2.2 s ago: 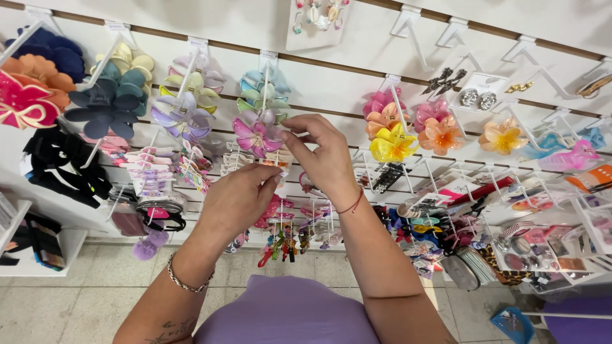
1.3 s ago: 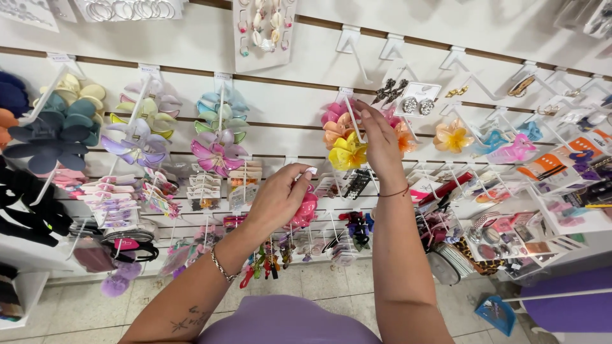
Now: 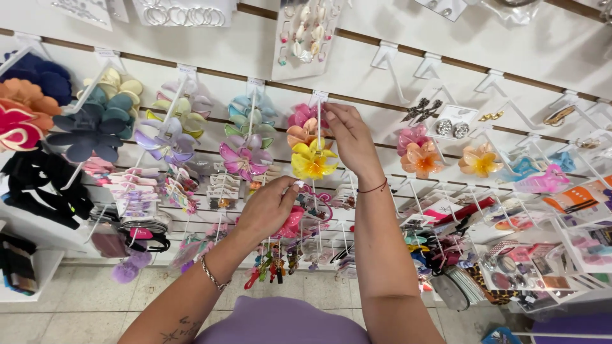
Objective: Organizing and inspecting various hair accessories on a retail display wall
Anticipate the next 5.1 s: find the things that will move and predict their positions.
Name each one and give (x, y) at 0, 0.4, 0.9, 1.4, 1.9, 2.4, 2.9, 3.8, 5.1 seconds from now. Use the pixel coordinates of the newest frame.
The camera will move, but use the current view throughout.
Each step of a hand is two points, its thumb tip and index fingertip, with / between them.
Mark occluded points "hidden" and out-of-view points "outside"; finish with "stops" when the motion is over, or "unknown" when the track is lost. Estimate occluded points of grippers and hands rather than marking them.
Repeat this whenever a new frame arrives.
coral-red flower hair clip: (290, 222) (281, 231) (306, 243) (355, 244) (364, 225) (361, 229) (373, 231) (414, 247) (370, 219)
orange flower hair clip: (422, 159) (422, 159) (422, 159) (422, 159) (420, 159) (429, 169) (433, 175) (429, 194) (388, 178)
pink flower hair clip: (412, 139) (412, 139) (412, 139) (412, 139) (412, 139) (412, 139) (412, 139) (412, 139) (433, 175)
left hand: (295, 187)/(301, 186) (288, 197)/(293, 197) (319, 216)/(322, 213) (368, 211)/(375, 219) (364, 194)/(370, 197) (370, 196)/(375, 201) (385, 200)/(390, 205) (428, 224)/(436, 219) (372, 187)/(376, 184)
right hand: (329, 115)/(323, 106) (330, 122)/(329, 111) (378, 183)/(382, 183) (427, 188)/(450, 179) (413, 166)/(433, 156) (426, 176)/(442, 165) (428, 185)/(443, 170) (421, 210)/(445, 183) (421, 181)/(439, 163)

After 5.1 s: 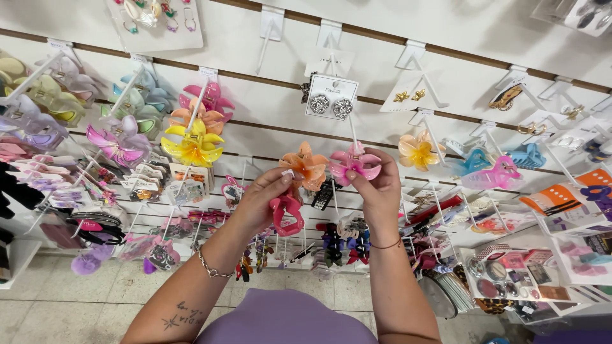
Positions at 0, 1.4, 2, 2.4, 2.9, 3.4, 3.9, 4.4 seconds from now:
coral-red flower hair clip: (286, 212) (283, 222) (274, 205) (275, 204) (258, 208) (258, 204) (259, 201) (263, 198)
orange flower hair clip: (304, 166) (297, 170) (282, 155) (284, 157) (267, 159) (268, 155) (272, 152) (277, 151)
pink flower hair clip: (355, 164) (318, 197) (298, 195) (299, 198) (282, 203) (281, 199) (284, 197) (287, 195)
white slatwall hook: (353, 128) (353, 128) (353, 128) (353, 128) (329, 129) (336, 120) hidden hidden
left hand: (288, 176)/(296, 174) (284, 187)/(290, 185) (269, 165)/(277, 164) (268, 165)/(278, 165) (252, 169)/(262, 167) (253, 166)/(262, 165) (255, 162)/(265, 161) (263, 159)/(272, 157)
right hand: (348, 172)/(371, 152) (312, 196)/(323, 170) (313, 195)/(307, 177) (338, 140)/(362, 116) (323, 117)/(319, 109) (329, 112)/(326, 116) (332, 99)/(331, 106) (344, 91)/(341, 89)

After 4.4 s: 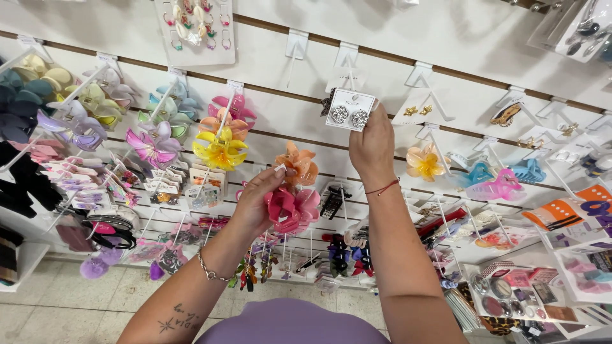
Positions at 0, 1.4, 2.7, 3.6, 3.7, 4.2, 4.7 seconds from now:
coral-red flower hair clip: (282, 208) (313, 216) (335, 221) (334, 219) (337, 218) (338, 229) (349, 236)
orange flower hair clip: (296, 164) (331, 174) (353, 180) (345, 178) (348, 176) (347, 186) (356, 193)
pink flower hair clip: (306, 205) (337, 217) (359, 221) (355, 218) (359, 217) (360, 227) (369, 233)
peach and yellow flower hair clip: (424, 161) (424, 161) (424, 161) (424, 161) (424, 161) (425, 161) (429, 179)
white slatwall hook: hidden (459, 136) (499, 80) (474, 98) stops
left hand: (283, 171)/(291, 170) (316, 177)/(325, 179) (338, 187)/(345, 184) (334, 183)/(339, 181) (338, 181)/(343, 179) (337, 192)/(342, 189) (346, 199)/(352, 195)
right hand: (361, 111)/(358, 109) (480, 141)/(466, 137) (526, 71)/(513, 74) (471, 180)/(476, 166) (448, 188)/(466, 176) (422, 163)/(443, 152) (423, 184)/(450, 166)

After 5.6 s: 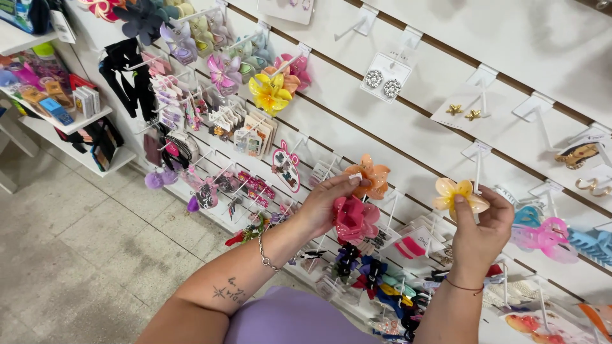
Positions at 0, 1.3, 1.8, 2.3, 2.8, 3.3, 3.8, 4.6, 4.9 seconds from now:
coral-red flower hair clip: (349, 218) (359, 223) (364, 228) (361, 229) (361, 229) (349, 233) (316, 253) outside outside
orange flower hair clip: (368, 178) (380, 184) (385, 189) (387, 191) (385, 192) (375, 196) (353, 229) outside hidden
pink flower hair clip: (368, 221) (378, 227) (385, 233) (383, 235) (383, 236) (369, 242) (333, 272) outside outside
peach and yellow flower hair clip: (459, 198) (463, 202) (461, 207) (461, 214) (458, 219) (418, 233) (372, 276) outside hidden
left hand: (355, 183)/(364, 181) (367, 187)/(376, 186) (375, 190)/(380, 191) (373, 193)/(376, 196) (372, 193)/(379, 194) (365, 197)/(372, 200) (342, 221)/(351, 228) outside outside
right hand: (462, 196)/(486, 192) (465, 202)/(488, 194) (460, 207)/(490, 198) (465, 212)/(484, 201) (456, 216)/(476, 204) (416, 237)/(435, 224) (371, 280)/(392, 271) outside unknown

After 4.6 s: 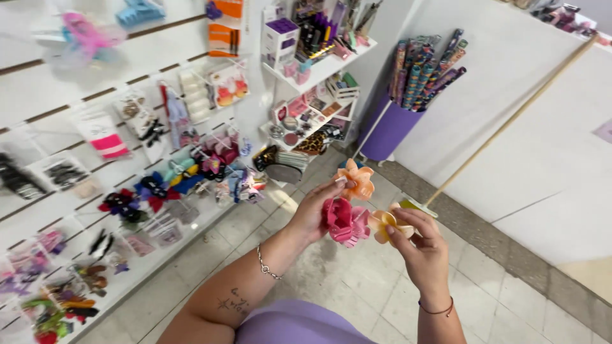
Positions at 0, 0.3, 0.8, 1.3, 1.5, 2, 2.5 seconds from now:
coral-red flower hair clip: (338, 219) (431, 229) (579, 221) outside outside outside outside
orange flower hair clip: (355, 181) (454, 198) outside outside outside outside outside
pink flower hair clip: (360, 224) (450, 238) (600, 236) outside outside outside outside
peach and yellow flower hair clip: (389, 226) (479, 247) outside outside outside outside outside
left hand: (342, 183)/(351, 184) (441, 199)/(449, 203) (604, 202)/(609, 208) outside outside outside outside
right hand: (390, 229)/(395, 215) (481, 252)/(488, 239) outside outside outside outside outside

